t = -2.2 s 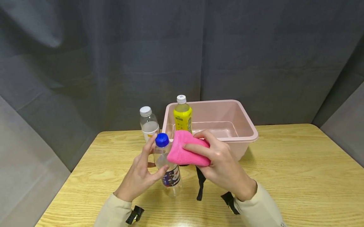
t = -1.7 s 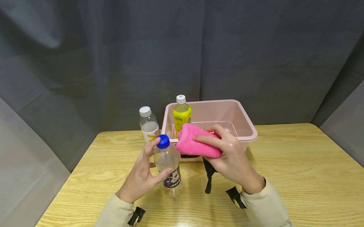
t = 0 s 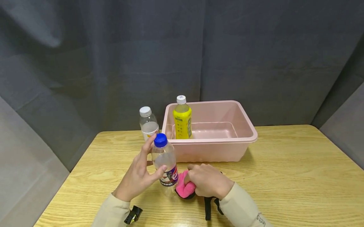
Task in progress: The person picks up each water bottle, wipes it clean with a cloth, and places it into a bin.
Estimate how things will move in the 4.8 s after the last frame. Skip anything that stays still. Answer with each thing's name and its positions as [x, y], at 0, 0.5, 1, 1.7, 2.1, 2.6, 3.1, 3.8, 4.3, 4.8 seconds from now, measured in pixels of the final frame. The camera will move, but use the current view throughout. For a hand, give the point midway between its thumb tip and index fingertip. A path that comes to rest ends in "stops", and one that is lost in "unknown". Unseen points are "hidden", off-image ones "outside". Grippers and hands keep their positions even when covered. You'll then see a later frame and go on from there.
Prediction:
pink cloth with black trim: [186, 185] [186, 162] [186, 145] [184, 175] [185, 183] [185, 165] [187, 148] [184, 172] [185, 181] [187, 156]
right hand: [200, 184] [193, 161] [193, 148] [194, 178] [197, 183] [194, 164] [194, 150] [194, 175] [196, 181] [193, 156]

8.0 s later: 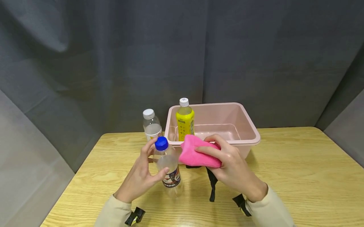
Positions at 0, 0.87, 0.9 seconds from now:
clear Pepsi bottle with blue cap: [168, 168] [156, 155] [154, 152]
pink cloth with black trim: [199, 153] [224, 165] [224, 164]
left hand: [169, 153] [138, 145] [135, 144]
right hand: [206, 154] [229, 164] [229, 164]

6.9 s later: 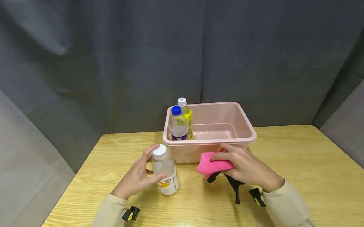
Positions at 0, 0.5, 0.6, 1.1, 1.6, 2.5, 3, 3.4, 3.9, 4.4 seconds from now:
pink cloth with black trim: [214, 164] [201, 157] [197, 154] [181, 159] [182, 162] [184, 177] [184, 159] [182, 158] [183, 166] [184, 183]
right hand: [220, 164] [206, 158] [202, 155] [188, 161] [191, 167] [194, 178] [191, 158] [190, 160] [192, 171] [195, 184]

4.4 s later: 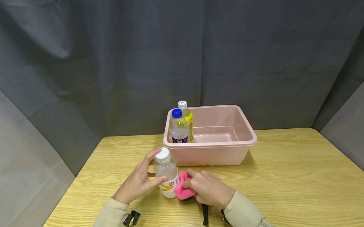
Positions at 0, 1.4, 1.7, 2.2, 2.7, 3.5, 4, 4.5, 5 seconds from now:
pink cloth with black trim: [185, 186] [182, 162] [183, 167] [186, 182] [184, 173] [184, 161] [184, 173] [185, 184] [184, 163]
right hand: [195, 187] [190, 165] [192, 173] [196, 185] [194, 175] [192, 164] [194, 179] [196, 186] [193, 164]

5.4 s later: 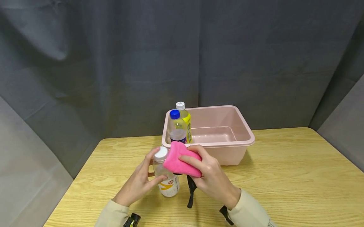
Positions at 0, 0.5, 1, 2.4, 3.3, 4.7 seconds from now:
pink cloth with black trim: [182, 160] [182, 166] [183, 185] [189, 160] [183, 169] [183, 160]
right hand: [190, 162] [190, 171] [194, 188] [196, 161] [190, 173] [191, 162]

